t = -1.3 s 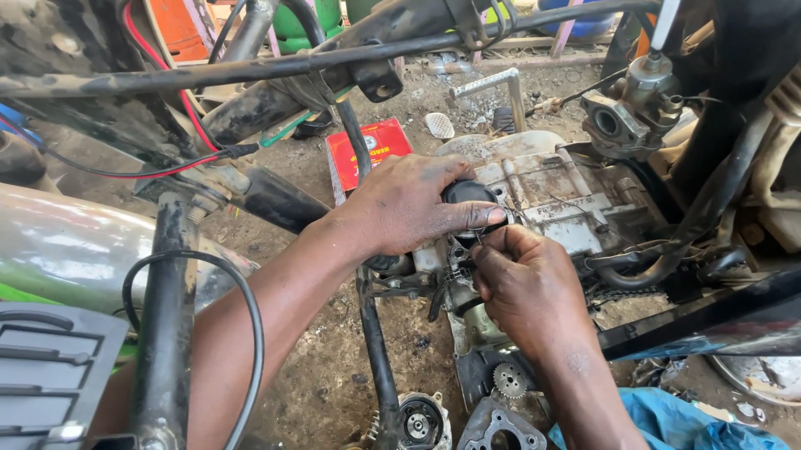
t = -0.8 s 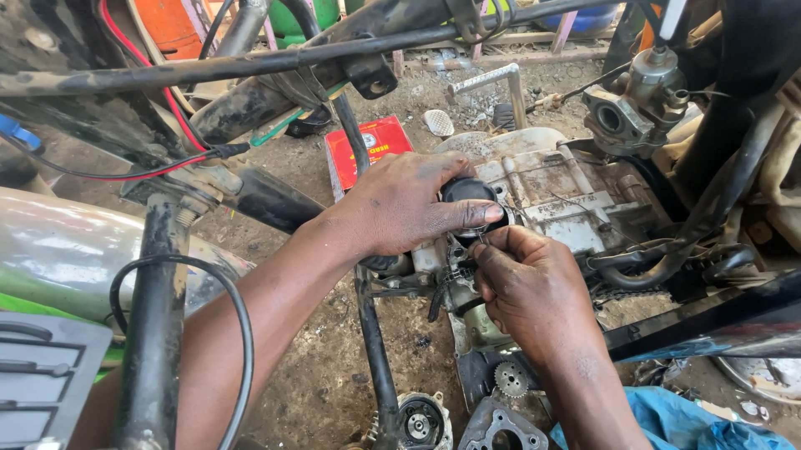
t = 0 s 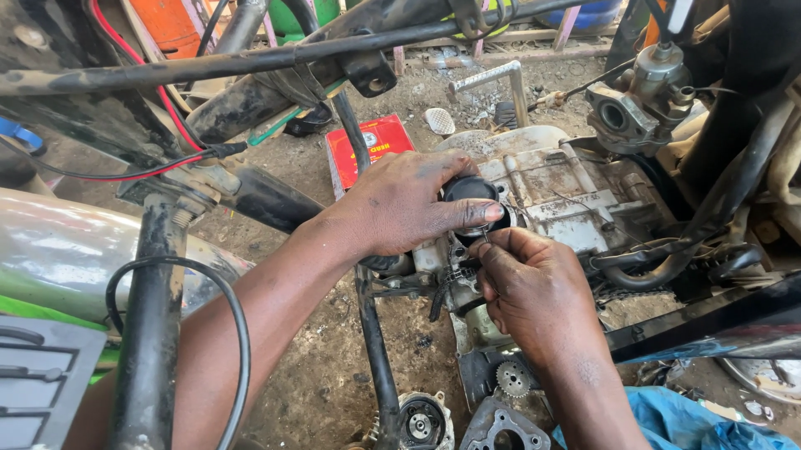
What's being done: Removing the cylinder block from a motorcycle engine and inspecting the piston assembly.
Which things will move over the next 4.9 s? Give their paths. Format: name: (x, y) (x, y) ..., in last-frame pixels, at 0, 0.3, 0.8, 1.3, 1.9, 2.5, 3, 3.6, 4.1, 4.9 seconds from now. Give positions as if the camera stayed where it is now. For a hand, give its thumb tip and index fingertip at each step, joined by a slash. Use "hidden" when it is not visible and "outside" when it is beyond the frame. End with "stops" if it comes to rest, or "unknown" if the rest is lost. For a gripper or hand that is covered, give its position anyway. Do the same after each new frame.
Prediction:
metal piston with black crown: (471, 196) (471, 196) (468, 197) (470, 195) (471, 195) (466, 196) (469, 193) (470, 202) (481, 204) (498, 196)
thin metal pick: (486, 236) (486, 239) (486, 238) (486, 238) (485, 238) (484, 240) (483, 242) (478, 241) (490, 235) (529, 240)
left hand: (499, 207)/(474, 184) (499, 205)/(474, 185) (499, 211)/(469, 187) (498, 212)/(463, 193) (498, 214)/(463, 189) (496, 217)/(460, 196) (498, 211)/(456, 197) (467, 213)/(466, 188) (487, 257)/(493, 191) (486, 213)/(477, 159)
right hand: (484, 248)/(468, 252) (481, 249)/(465, 254) (468, 259)/(450, 263) (487, 252)/(470, 277) (484, 247)/(473, 279) (475, 255)/(461, 283) (484, 255)/(475, 300) (477, 252)/(471, 268) (486, 240)/(491, 250) (532, 254)/(504, 263)

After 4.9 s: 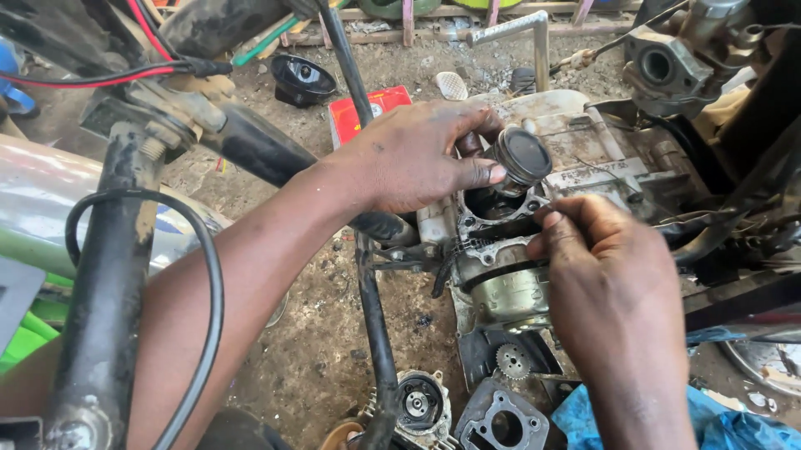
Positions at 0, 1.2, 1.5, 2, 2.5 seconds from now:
metal piston with black crown: (517, 159) (510, 157) (506, 161) (504, 161) (494, 164)
thin metal pick: (551, 205) (522, 200) hidden hidden hidden
left hand: (503, 175)/(495, 119) (498, 196)/(488, 142) (495, 202)/(478, 150) (490, 200)/(474, 156) (481, 213)/(481, 130)
right hand: (553, 221)/(520, 231) (535, 206)/(523, 215) (534, 206)/(525, 212) stops

